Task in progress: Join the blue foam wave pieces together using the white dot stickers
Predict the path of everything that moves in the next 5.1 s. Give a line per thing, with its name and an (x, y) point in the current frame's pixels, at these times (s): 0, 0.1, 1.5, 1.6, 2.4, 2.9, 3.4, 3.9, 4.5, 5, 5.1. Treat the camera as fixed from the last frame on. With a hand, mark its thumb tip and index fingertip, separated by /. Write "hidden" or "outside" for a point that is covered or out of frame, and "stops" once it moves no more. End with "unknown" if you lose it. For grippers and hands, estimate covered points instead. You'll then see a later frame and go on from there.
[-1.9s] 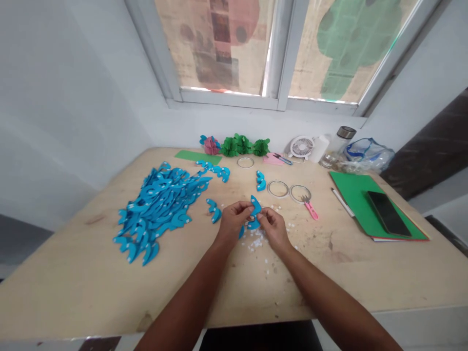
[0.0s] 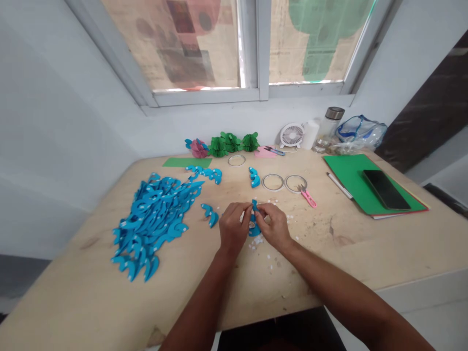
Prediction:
blue foam wave piece: (254, 211) (254, 211) (247, 183) (247, 181) (248, 177) stops
blue foam wave piece: (254, 231) (254, 231) (254, 231) (254, 231) (254, 231) (254, 231) (252, 227) (251, 223) (254, 212) (257, 210) (260, 209)
blue foam wave piece: (210, 214) (210, 214) (210, 214) (210, 214) (210, 214) (210, 214) (210, 214) (210, 214) (211, 213) (223, 206) (232, 209)
right hand: (257, 214)/(253, 212) (257, 213)/(253, 212) (264, 206)/(259, 202) (263, 207)/(259, 203) (262, 209)/(257, 205) (265, 206)/(260, 202) (258, 213)/(253, 209) (254, 216)/(248, 218) (262, 205)/(258, 210) (263, 204)/(258, 208) (264, 203)/(259, 206)

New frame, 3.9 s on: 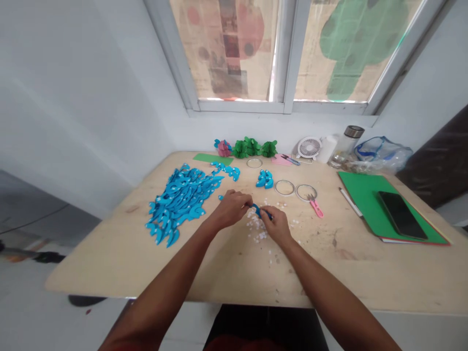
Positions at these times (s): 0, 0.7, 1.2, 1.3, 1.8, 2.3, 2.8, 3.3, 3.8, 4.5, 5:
blue foam wave piece: (259, 211) (263, 203) (266, 202) (268, 202) (276, 200) (279, 200) (278, 197) (272, 196) (272, 193) (264, 194) (262, 194)
blue foam wave piece: (221, 198) (226, 204) (237, 198) (244, 201) (271, 200) (272, 200) (273, 198) (269, 199) (271, 199) (264, 201) (262, 202)
left hand: (249, 207)/(251, 208) (226, 214)/(225, 213) (237, 212)/(236, 207) (244, 214)/(244, 209) (271, 213)/(271, 208) (275, 210)/(273, 205) (273, 204)/(274, 208) (272, 207)/(270, 208) (269, 204)/(268, 205) (262, 202)/(262, 206) (260, 202)/(261, 204)
right hand: (261, 212)/(257, 214) (270, 204)/(266, 209) (272, 204)/(267, 207) (272, 203)/(267, 206) (277, 201)/(272, 202) (276, 201)/(271, 202) (277, 200)/(274, 205) (275, 200)/(272, 206) (274, 201)/(268, 204) (269, 203)/(262, 210) (267, 204)/(260, 212)

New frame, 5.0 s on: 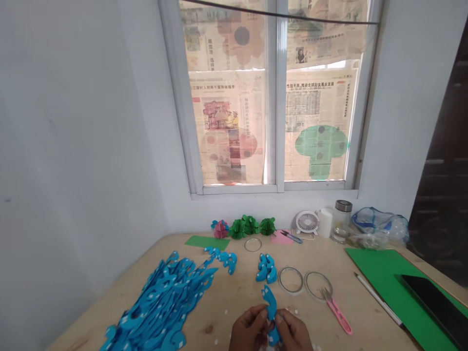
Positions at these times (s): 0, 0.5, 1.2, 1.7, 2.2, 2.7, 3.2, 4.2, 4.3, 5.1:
left hand: (268, 313)/(269, 313) (267, 311)/(267, 318) (275, 315)/(273, 323) (274, 313)/(274, 320) (272, 312)/(272, 318) (273, 311)/(274, 316) (273, 310)/(275, 312) (276, 316)/(277, 315) stops
right hand: (277, 316)/(268, 331) (277, 315)/(272, 319) (280, 312)/(275, 321) (280, 312)/(275, 320) (281, 312)/(275, 315) (285, 310)/(280, 316) (283, 311)/(277, 318) stops

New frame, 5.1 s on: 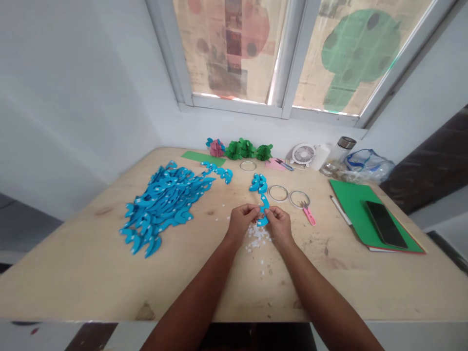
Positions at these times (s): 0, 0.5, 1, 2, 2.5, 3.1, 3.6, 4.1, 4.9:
blue foam wave piece: (264, 212) (264, 211) (262, 210) (265, 216) (266, 221) (266, 222) (265, 222) (262, 221) (259, 223)
blue foam wave piece: (263, 212) (263, 211) (261, 210) (264, 216) (266, 221) (266, 222) (264, 222) (260, 222) (258, 224)
left hand: (261, 211)/(262, 213) (261, 210)/(262, 212) (259, 210)/(259, 211) (261, 216)/(259, 217) (264, 221)/(262, 222) (263, 222)/(262, 225) (261, 223)/(261, 225) (260, 221)/(260, 222) (256, 224)/(258, 226)

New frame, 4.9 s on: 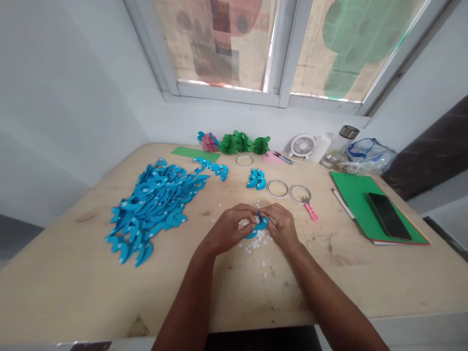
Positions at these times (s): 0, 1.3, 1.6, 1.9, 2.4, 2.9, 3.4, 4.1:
left hand: (256, 226)/(259, 228) (256, 217)/(255, 219) (258, 218)/(256, 219) (259, 218)/(257, 219) (259, 218)/(258, 220) stops
right hand: (263, 216)/(256, 215) (269, 209)/(266, 206) (268, 209)/(263, 203) (266, 212)/(263, 209) (266, 211)/(264, 210) (266, 211)/(264, 214) stops

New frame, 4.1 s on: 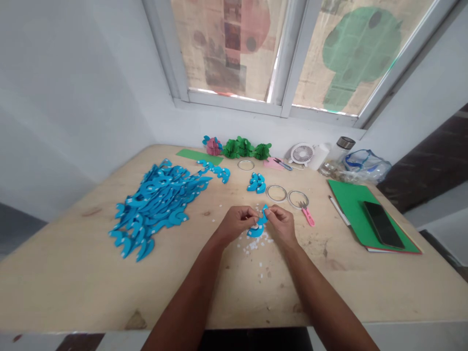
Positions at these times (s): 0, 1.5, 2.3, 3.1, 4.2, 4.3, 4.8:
right hand: (266, 212)/(265, 216) (264, 211)/(262, 217) (267, 211)/(262, 217) (267, 212)/(264, 219) (262, 225)/(260, 219) stops

